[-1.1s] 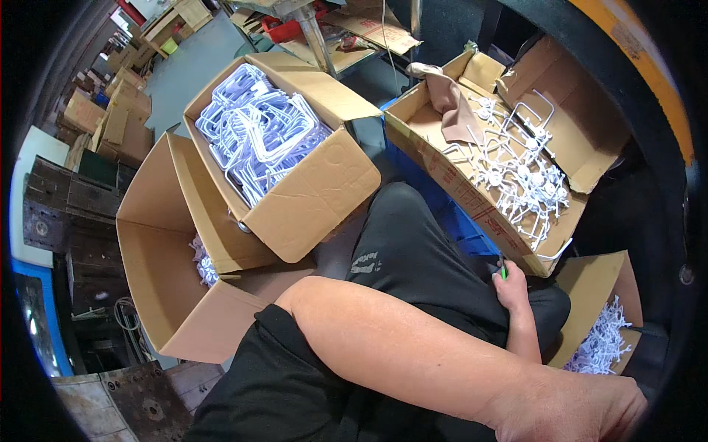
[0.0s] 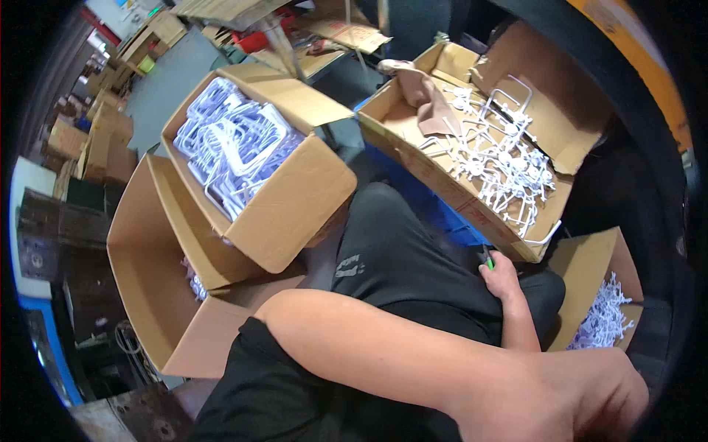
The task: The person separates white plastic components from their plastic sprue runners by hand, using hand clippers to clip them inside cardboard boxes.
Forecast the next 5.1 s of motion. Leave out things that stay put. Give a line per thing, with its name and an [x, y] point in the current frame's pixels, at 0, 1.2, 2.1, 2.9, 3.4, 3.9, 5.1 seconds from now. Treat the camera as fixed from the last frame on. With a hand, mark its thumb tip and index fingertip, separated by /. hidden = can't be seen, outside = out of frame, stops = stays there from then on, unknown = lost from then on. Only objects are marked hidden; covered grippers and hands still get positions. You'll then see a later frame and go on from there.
green-handled clippers: [487, 259] [485, 259] [481, 260] [526, 223] [496, 156] [507, 137] [486, 168]
white plastic sprue with round parts: hidden hidden hidden hidden [476, 148] [486, 129] [489, 143]
small white plastic clip: hidden hidden hidden [442, 116] [387, 126] stops
right hand: [484, 267]/[489, 255] [484, 268]/[490, 258] [479, 269]/[484, 262] [511, 217]/[519, 208] [490, 161]/[490, 148] [502, 132]/[505, 126] [475, 171]/[476, 166]

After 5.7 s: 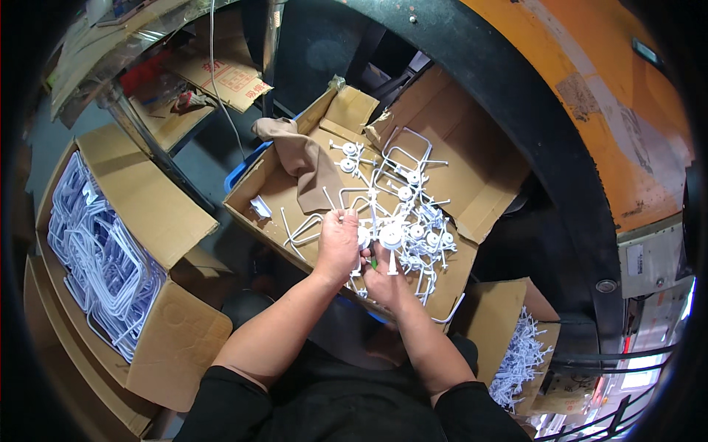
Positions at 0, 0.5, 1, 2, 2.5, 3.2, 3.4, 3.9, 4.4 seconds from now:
green-handled clippers: [373, 257] [382, 261] [401, 255] [374, 266] [372, 263] [378, 265] [420, 246] [402, 282] [404, 262]
white plastic sprue with round parts: [378, 236] [383, 243] [389, 236] [366, 250] [365, 250] [371, 248] hidden hidden hidden
left hand: [353, 207]/[354, 215] [358, 216]/[361, 228] [390, 248]/[375, 226] [356, 216]/[359, 224] [351, 214]/[351, 216] [365, 222]/[369, 233] [354, 214]/[359, 224] [363, 218]/[371, 225] [363, 222]/[366, 222]
right hand: [366, 262]/[366, 247] [375, 263]/[375, 259] [387, 255]/[386, 245] [371, 271]/[374, 254] [368, 269]/[372, 250] [372, 267]/[375, 262] [414, 251]/[416, 246] [402, 289]/[404, 276] [405, 270]/[406, 256]

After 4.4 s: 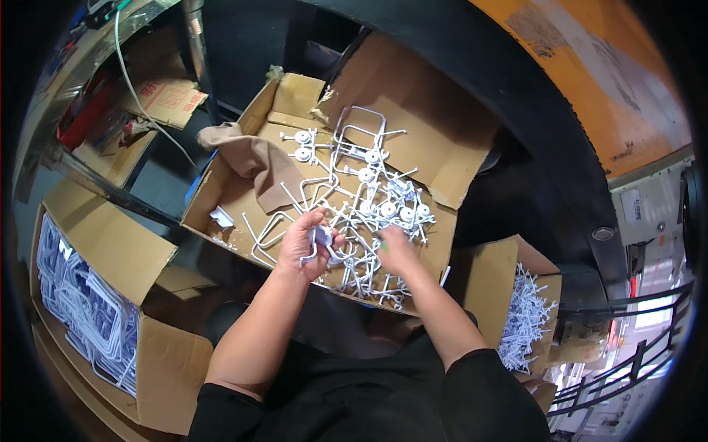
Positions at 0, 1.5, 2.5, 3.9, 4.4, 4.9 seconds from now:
green-handled clippers: [379, 241] [404, 259] [371, 256] [367, 252] [364, 251] [391, 240]
white plastic sprue with round parts: [389, 212] [381, 237] [358, 222] [366, 227] [366, 231] [352, 229]
left hand: [319, 212]/[323, 211] [369, 258]/[356, 218] [346, 229]/[330, 218] [341, 214]/[344, 219] [341, 220]/[341, 227] [334, 217]/[330, 218]
right hand: [382, 250]/[381, 234] [408, 232]/[391, 217] [368, 234]/[368, 224] [359, 259]/[360, 229] [354, 256]/[354, 245] [379, 243]/[383, 226]

